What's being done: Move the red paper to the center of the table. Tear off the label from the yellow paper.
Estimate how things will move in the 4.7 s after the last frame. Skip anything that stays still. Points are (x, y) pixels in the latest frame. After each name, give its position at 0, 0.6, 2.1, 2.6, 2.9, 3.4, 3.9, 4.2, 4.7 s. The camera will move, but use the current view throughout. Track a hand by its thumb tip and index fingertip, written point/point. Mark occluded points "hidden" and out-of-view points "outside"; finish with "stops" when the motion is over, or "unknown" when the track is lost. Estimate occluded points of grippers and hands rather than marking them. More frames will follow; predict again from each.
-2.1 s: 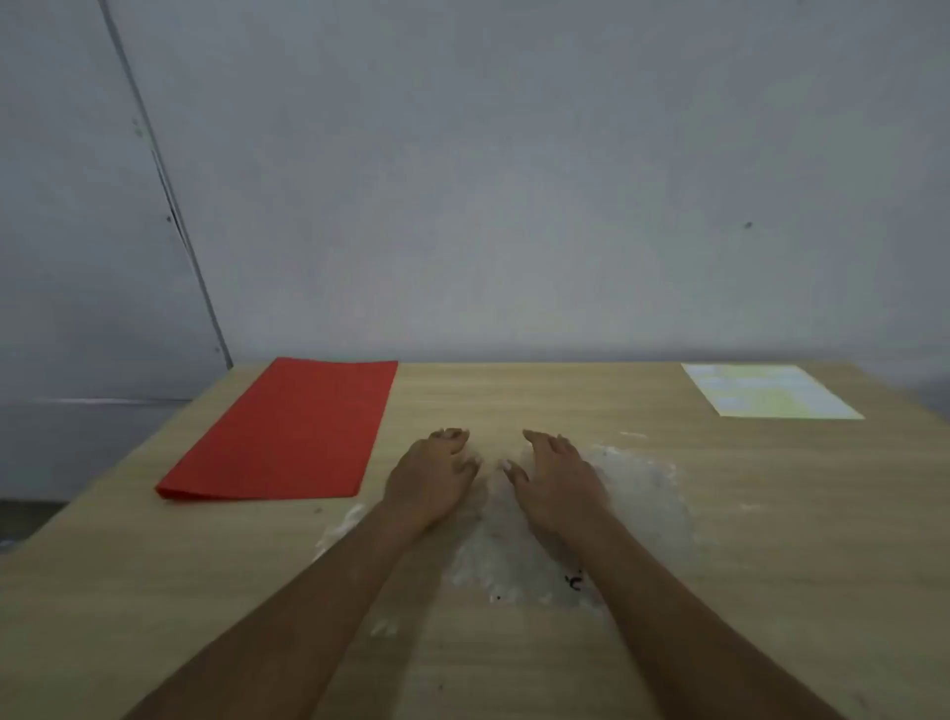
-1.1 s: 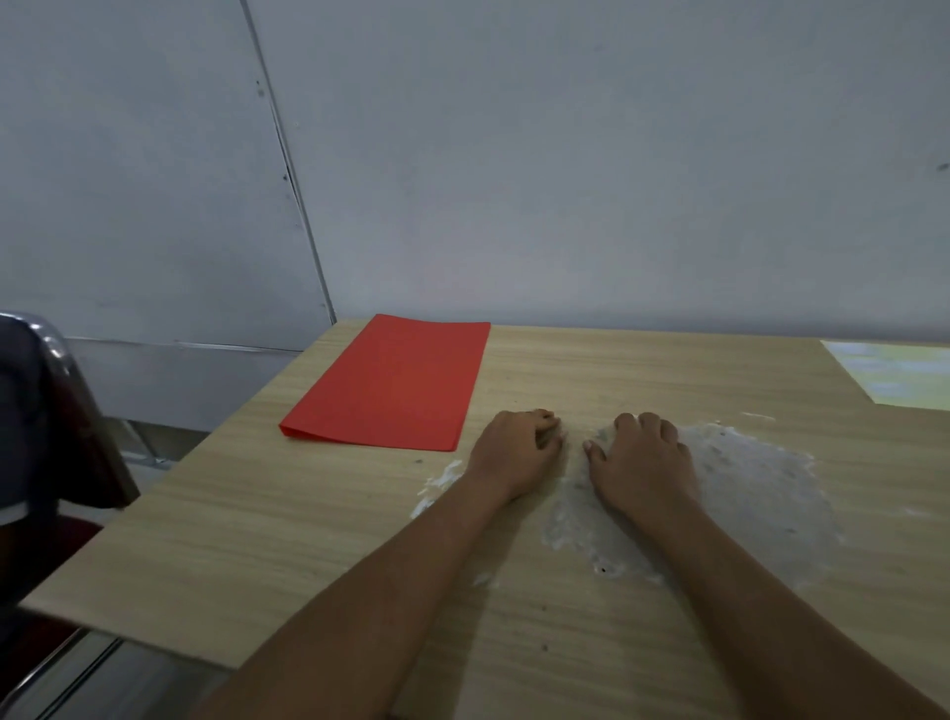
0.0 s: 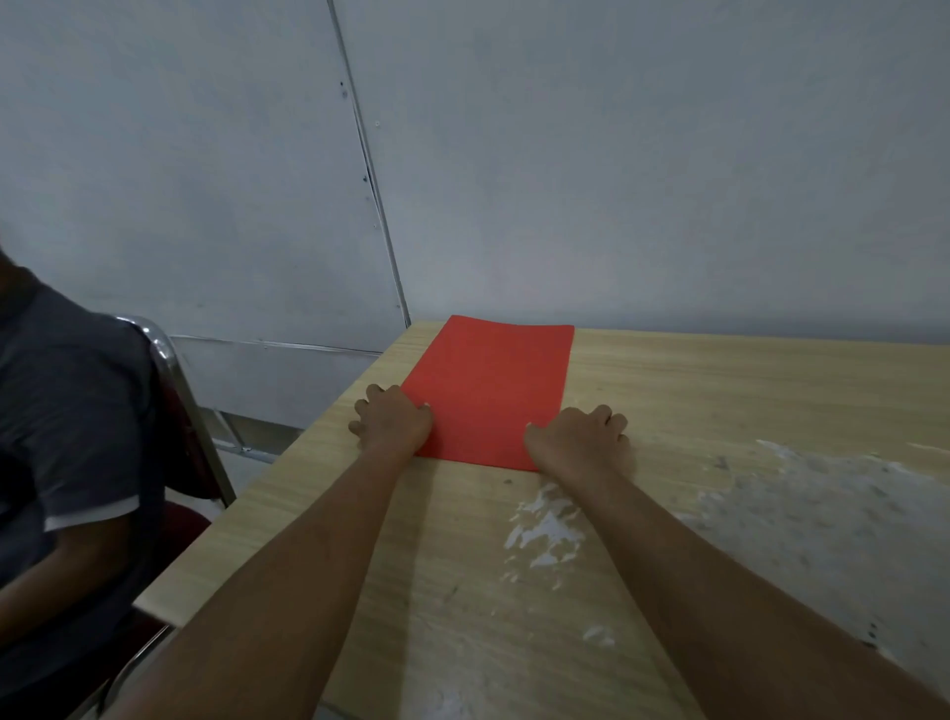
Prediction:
red paper folder: (490, 389) (495, 390) (827, 560) (817, 557) (791, 535) stops
left hand: (425, 405)/(397, 403) (428, 400)/(394, 398) (746, 568)/(688, 517) (782, 576)/(711, 513) (861, 639)/(786, 536) (857, 639)/(787, 538) (920, 559)/(866, 517) outside outside
right hand: (532, 428)/(555, 446) (536, 424)/(564, 414) outside outside (907, 636)/(922, 556) (912, 639)/(923, 558) outside outside outside

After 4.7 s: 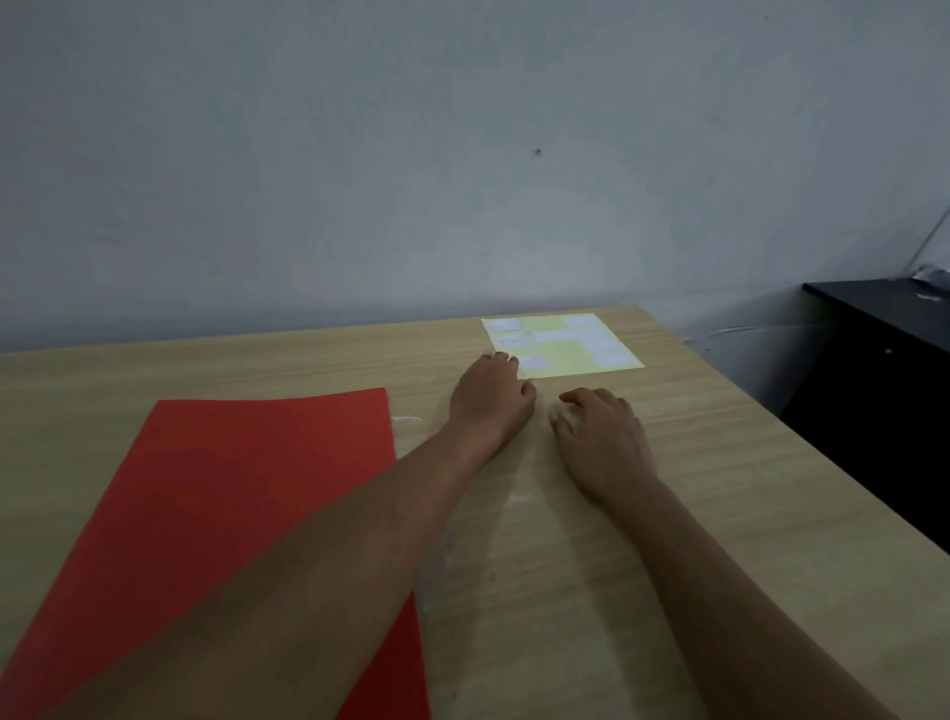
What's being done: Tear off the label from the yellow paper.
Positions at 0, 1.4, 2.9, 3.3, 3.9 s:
yellow label sheet: (560, 344) (521, 438) (525, 467) stops
white sticker label: (531, 362) (531, 362) (531, 362) (531, 362) (487, 496)
left hand: (528, 383)/(511, 373) (493, 500)/(472, 478) (481, 546)/(460, 481) (483, 548)/(457, 477) (483, 550)/(452, 470)
right hand: (555, 415)/(564, 400) (555, 469)/(573, 440) (503, 495)/(501, 491) (516, 497)/(500, 497) (495, 494)/(503, 496)

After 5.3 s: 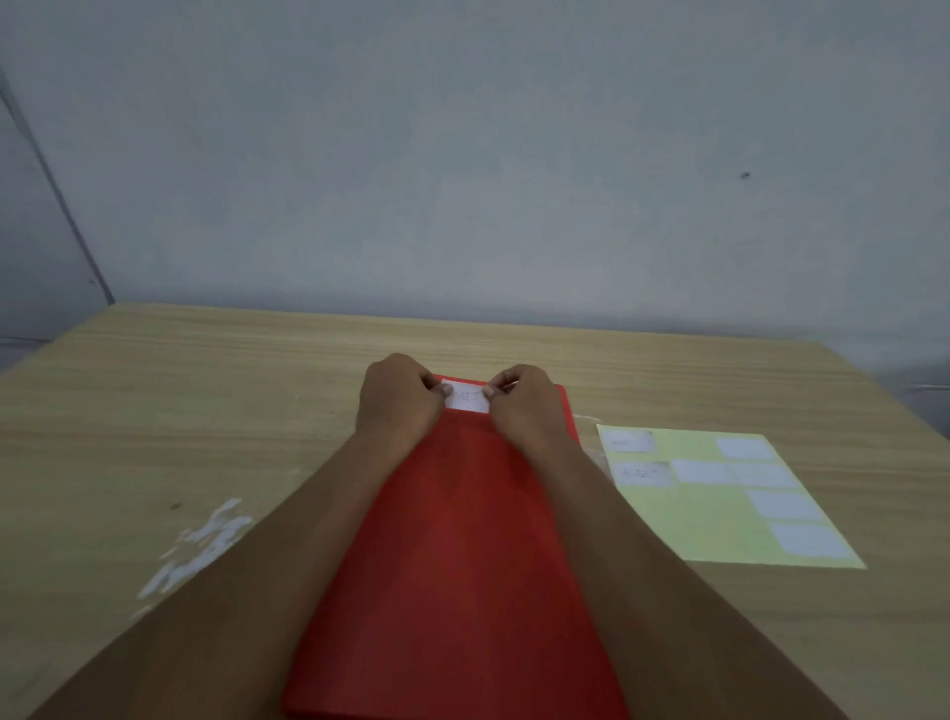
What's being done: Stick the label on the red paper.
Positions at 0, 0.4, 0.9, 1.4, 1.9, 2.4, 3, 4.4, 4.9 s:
white sticker label: (466, 396) (417, 403) (412, 411) stops
left hand: (443, 384)/(434, 386) (405, 396)/(396, 389) (401, 408)/(399, 394) (406, 403)/(398, 398) (408, 408)/(393, 402) (407, 412)/(383, 407) (405, 405)/(392, 398) (402, 402)/(384, 401) (402, 405)/(381, 405)
right hand: (484, 389)/(485, 390) (444, 396)/(444, 398) (439, 402)/(439, 401) (442, 405)/(444, 399) (440, 423)/(436, 410) (441, 424)/(443, 398) (433, 423)/(438, 397) (437, 416)/(439, 402) (447, 411)/(445, 398)

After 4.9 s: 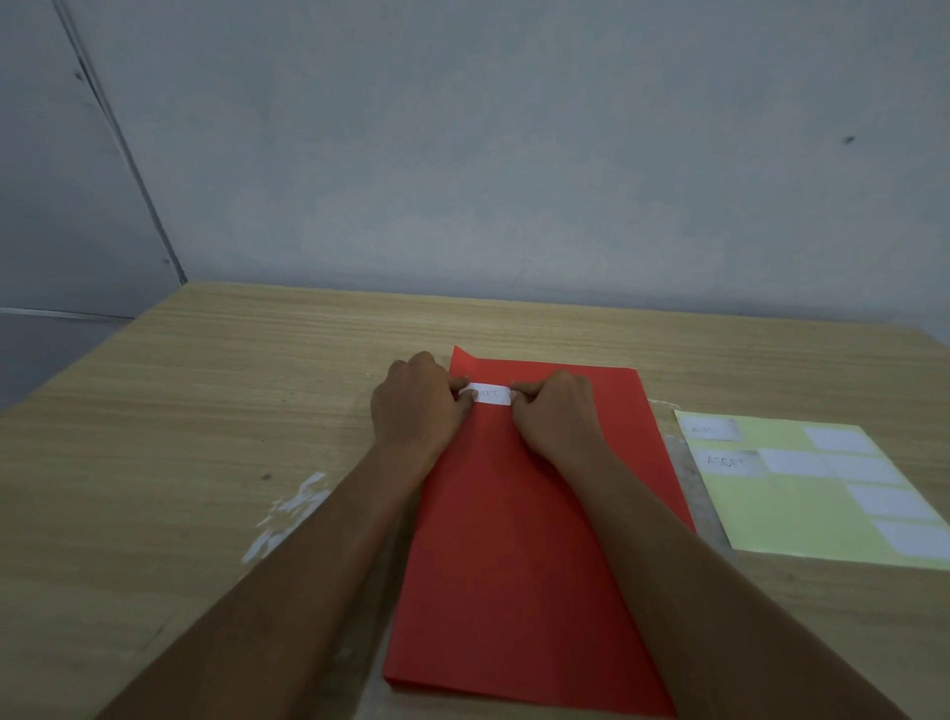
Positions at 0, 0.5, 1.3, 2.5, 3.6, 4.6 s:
white sticker label: (488, 393) (487, 393) (485, 393) (279, 305) stops
left hand: (474, 385)/(451, 385) (473, 385)/(455, 382) (473, 382)/(446, 386) (477, 401)/(451, 395) (478, 402)/(470, 374) (440, 433)/(429, 448)
right hand: (518, 393)/(514, 380) (522, 399)/(508, 384) (516, 398)/(512, 384) (495, 415)/(498, 392) (541, 407)/(536, 399) (590, 468)/(654, 455)

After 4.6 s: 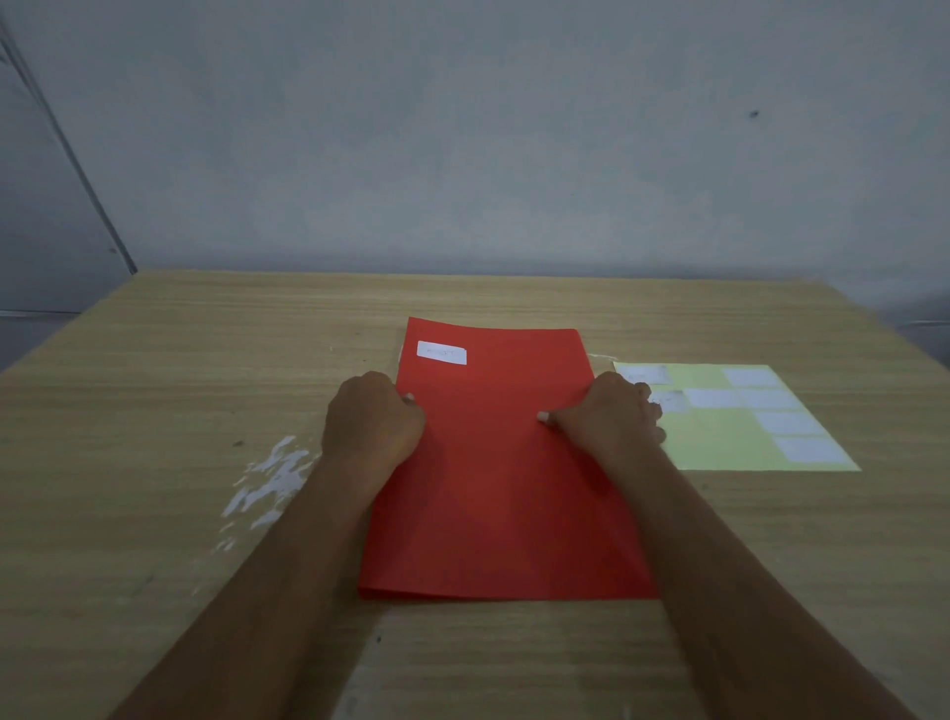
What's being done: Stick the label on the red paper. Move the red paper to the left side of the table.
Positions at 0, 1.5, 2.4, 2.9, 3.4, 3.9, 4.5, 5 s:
red paper folder: (502, 442) (344, 397) (287, 360) (267, 348) stops
yellow label sheet: (723, 411) (723, 411) (723, 411) (723, 411) (723, 411) (723, 411) (720, 407) (671, 337)
left hand: (402, 392)/(393, 407) (236, 351)/(227, 353) (187, 326)/(181, 330) (222, 328)/(204, 312) (459, 398)/(442, 370) (496, 411)/(473, 377) (691, 435)/(662, 396) (647, 357)/(625, 333)
right hand: (539, 414)/(594, 400) (410, 365)/(415, 344) (344, 332)/(342, 327) (353, 339)/(351, 327) (471, 398)/(489, 363) (522, 407)/(522, 384) (733, 433)/(740, 408) (679, 359)/(686, 338)

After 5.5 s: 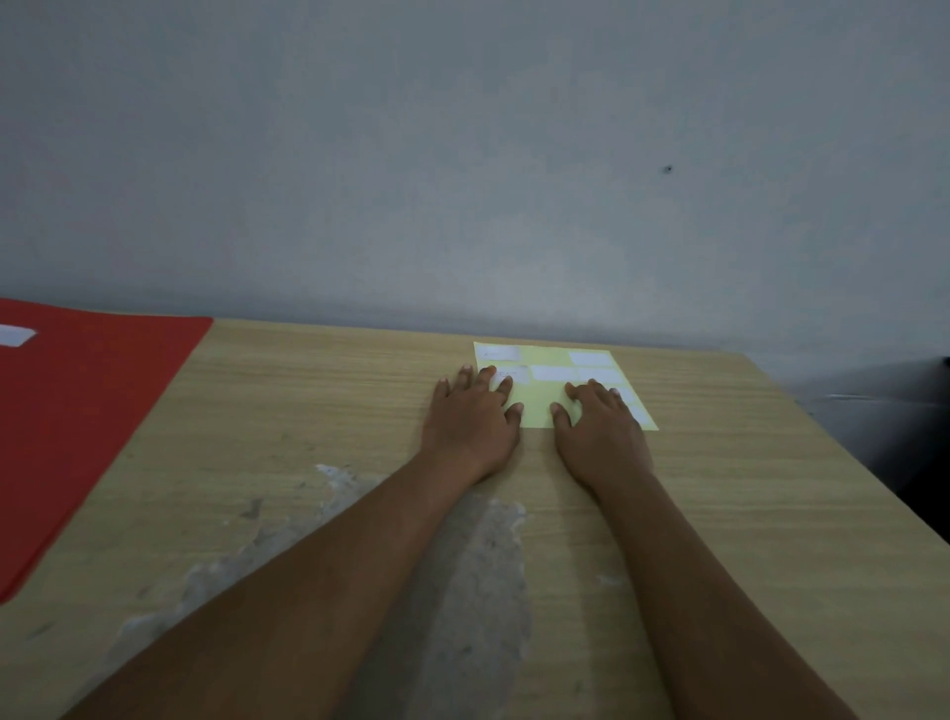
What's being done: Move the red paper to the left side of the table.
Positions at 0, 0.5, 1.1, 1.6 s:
left hand: (516, 402)/(506, 374) (518, 396)/(503, 364) (402, 480)/(393, 429) (341, 494)/(329, 441)
right hand: (558, 408)/(573, 386) (561, 402)/(575, 382) (413, 487)/(436, 442) (363, 503)/(394, 451)

